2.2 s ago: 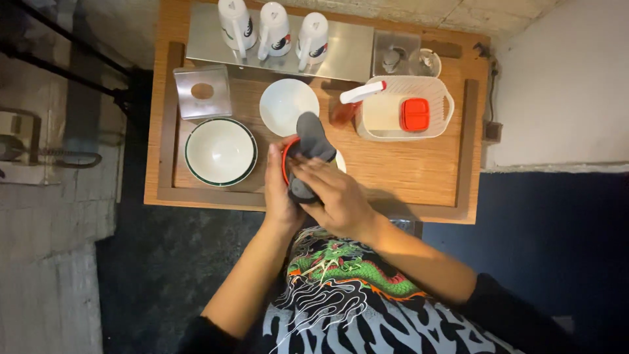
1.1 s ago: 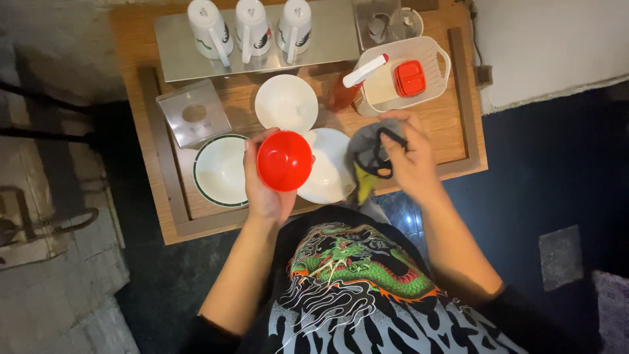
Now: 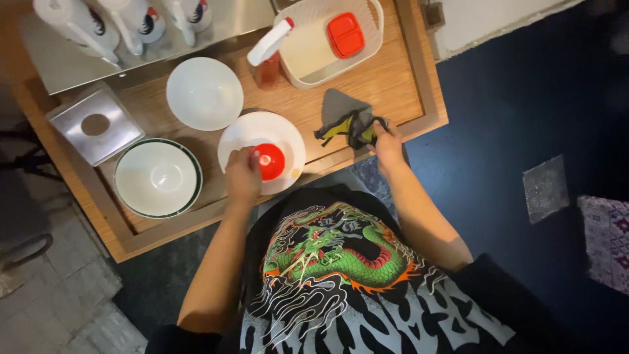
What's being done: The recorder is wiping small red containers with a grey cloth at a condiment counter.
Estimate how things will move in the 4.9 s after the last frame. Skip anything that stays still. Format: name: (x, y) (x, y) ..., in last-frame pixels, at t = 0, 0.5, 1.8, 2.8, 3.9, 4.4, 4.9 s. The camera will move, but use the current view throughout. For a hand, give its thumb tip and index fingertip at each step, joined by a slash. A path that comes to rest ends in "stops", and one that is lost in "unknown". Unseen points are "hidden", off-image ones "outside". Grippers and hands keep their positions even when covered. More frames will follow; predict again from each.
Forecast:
grey and green cloth: (348, 120) (366, 115) (383, 106) (391, 121) (365, 133) stops
left hand: (255, 152)/(253, 150) (261, 156)/(252, 148) (352, 115)/(346, 104) (327, 118)/(331, 102) (317, 135)/(319, 128) (315, 134)/(313, 127) (311, 119)/(314, 112)
right hand: (377, 121)/(374, 119) (410, 99)/(406, 96) (413, 90)/(409, 78) (448, 76)/(448, 68) (414, 119)/(410, 107) (399, 103)/(389, 84) (395, 103)/(390, 92)

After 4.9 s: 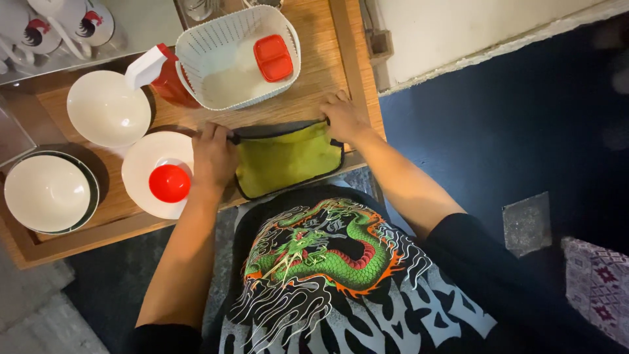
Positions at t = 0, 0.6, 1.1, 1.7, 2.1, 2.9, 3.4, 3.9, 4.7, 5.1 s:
left hand: (228, 142)/(230, 135) (237, 146)/(233, 145) (240, 145)/(235, 144) (232, 142)/(227, 122) (242, 138)/(236, 124) (233, 143)/(230, 133) (296, 150)/(297, 135) (246, 144)/(242, 128) (241, 164)/(242, 149) (238, 159)/(241, 148)
right hand: (329, 127)/(323, 116) (324, 124)/(328, 112) (335, 134)/(341, 114) (330, 153)/(334, 146) (328, 127)/(336, 97) (342, 114)/(347, 105) (336, 143)/(338, 135) (333, 142)/(343, 115) (344, 134)/(334, 125) (337, 133)/(333, 121)

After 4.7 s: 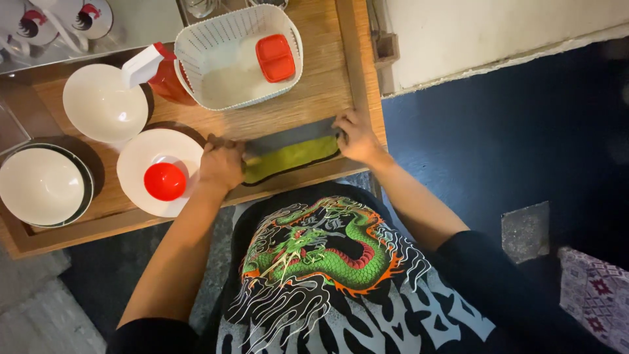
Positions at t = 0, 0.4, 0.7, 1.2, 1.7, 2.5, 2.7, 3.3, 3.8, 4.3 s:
grey and green cloth: (290, 150) (292, 153) (293, 155) (298, 156) (296, 137) (306, 145) (300, 143) (233, 146) (146, 199) (115, 209)
left hand: (241, 161)/(243, 146) (238, 156)/(242, 145) (250, 164)/(246, 152) (248, 167)/(249, 151) (252, 163)/(247, 158) (285, 181)/(278, 158) (301, 177)/(297, 154) (248, 197)/(248, 179) (134, 228)/(88, 186) (107, 238)/(78, 184)
right hand: (346, 135)/(336, 126) (338, 134)/(335, 122) (346, 146)/(339, 139) (342, 146)/(340, 132) (340, 140)/(336, 130) (325, 133)/(323, 123) (302, 146)/(294, 133) (215, 112)/(218, 98) (144, 177)/(145, 177) (123, 178)/(123, 164)

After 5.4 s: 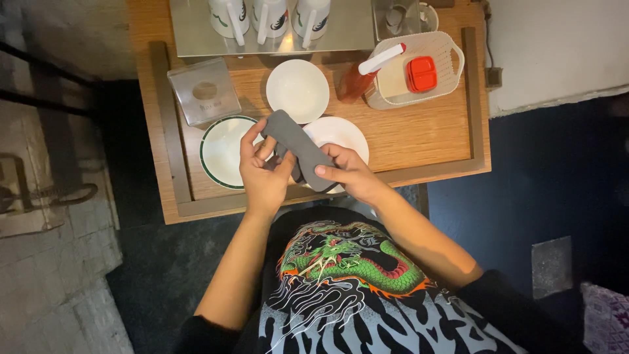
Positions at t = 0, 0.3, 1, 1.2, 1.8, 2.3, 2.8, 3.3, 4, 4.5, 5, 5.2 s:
small round red bowl: (328, 163) (328, 163) (328, 163) (328, 163) (328, 163) (328, 163) (328, 163) (340, 166) (336, 148) (340, 139) (380, 149) (419, 115)
grey and green cloth: (300, 149) (303, 147) (329, 136) (339, 151) (373, 151) (365, 152) (323, 140) (365, 167) (351, 156) (360, 149) (412, 143) (429, 138)
left hand: (294, 153)/(266, 122) (305, 157)/(269, 118) (310, 121)/(299, 105) (314, 121)/(304, 116) (374, 142)/(369, 136) (339, 127)/(335, 127) (315, 146)/(326, 151) (330, 163)/(319, 145) (331, 130)/(340, 123) (331, 120)/(340, 120) (379, 119)/(394, 120) (415, 110)/(411, 102)
right hand: (318, 169)/(313, 162) (324, 172)/(317, 157) (338, 166)/(338, 142) (347, 173)/(346, 148) (383, 181)/(380, 158) (384, 167)/(376, 159) (330, 146)/(323, 137) (366, 173)/(364, 158) (343, 165)/(346, 146) (348, 163)/(362, 131) (411, 163)/(416, 119) (422, 156)/(431, 121)

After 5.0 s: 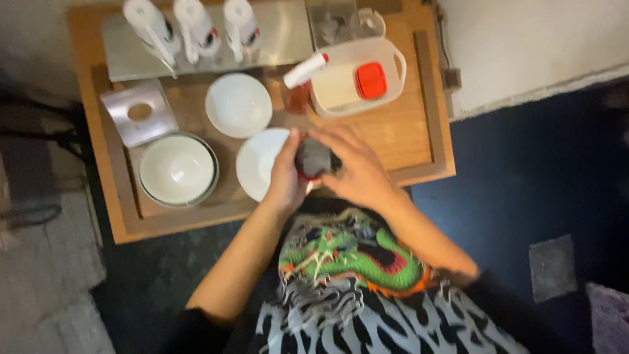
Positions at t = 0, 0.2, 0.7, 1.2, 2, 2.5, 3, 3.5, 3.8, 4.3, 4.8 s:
small round red bowl: (299, 162) (322, 127) (339, 144) (337, 155) (267, 154) (238, 150) (223, 151) (208, 144) (219, 144) (219, 143) (246, 142)
grey and green cloth: (316, 157) (338, 150) (366, 154) (361, 156) (295, 150) (251, 140) (223, 148) (234, 140) (246, 103) (257, 108) (281, 110)
left hand: (292, 131)/(313, 131) (312, 123)/(319, 113) (328, 135)/(346, 127) (343, 164)/(337, 140) (261, 166)/(260, 139) (200, 140)/(226, 125) (185, 139)/(214, 121) (163, 143)/(186, 125) (172, 137)/(199, 124) (170, 140)/(188, 113) (278, 161)/(231, 119)
right hand: (321, 178)/(314, 132) (332, 170)/(336, 133) (375, 166)/(363, 144) (360, 160)/(342, 150) (295, 146)/(279, 141) (260, 165)/(240, 130) (238, 164)/(216, 129) (242, 161)/(225, 125) (247, 136)/(233, 97) (256, 126)/(258, 92) (295, 109)/(277, 96)

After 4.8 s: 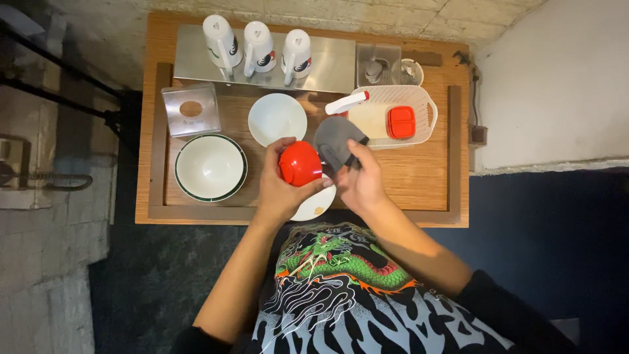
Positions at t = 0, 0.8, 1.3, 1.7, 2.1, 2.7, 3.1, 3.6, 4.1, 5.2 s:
small round red bowl: (300, 163) (309, 180) (301, 185) (268, 171) (253, 170) (258, 196) (268, 193) (301, 179) (341, 209) (368, 224)
grey and green cloth: (338, 141) (319, 148) (315, 159) (299, 169) (274, 166) (261, 158) (281, 157) (312, 205) (362, 192) (377, 203)
left hand: (329, 184)/(293, 141) (276, 152)/(315, 139) (270, 162)/(307, 148) (253, 168)/(266, 139) (272, 190)/(260, 142) (264, 219)/(270, 165) (264, 196)/(273, 150) (274, 167)/(325, 175) (316, 171)/(358, 176) (341, 183)/(385, 197)
right hand: (352, 142)/(336, 129) (316, 157)/(322, 130) (314, 184)/(312, 150) (295, 189)/(305, 148) (271, 178)/(275, 138) (254, 176)/(257, 142) (276, 172)/(281, 137) (318, 215)/(305, 180) (360, 211)/(353, 174) (379, 219)/(372, 184)

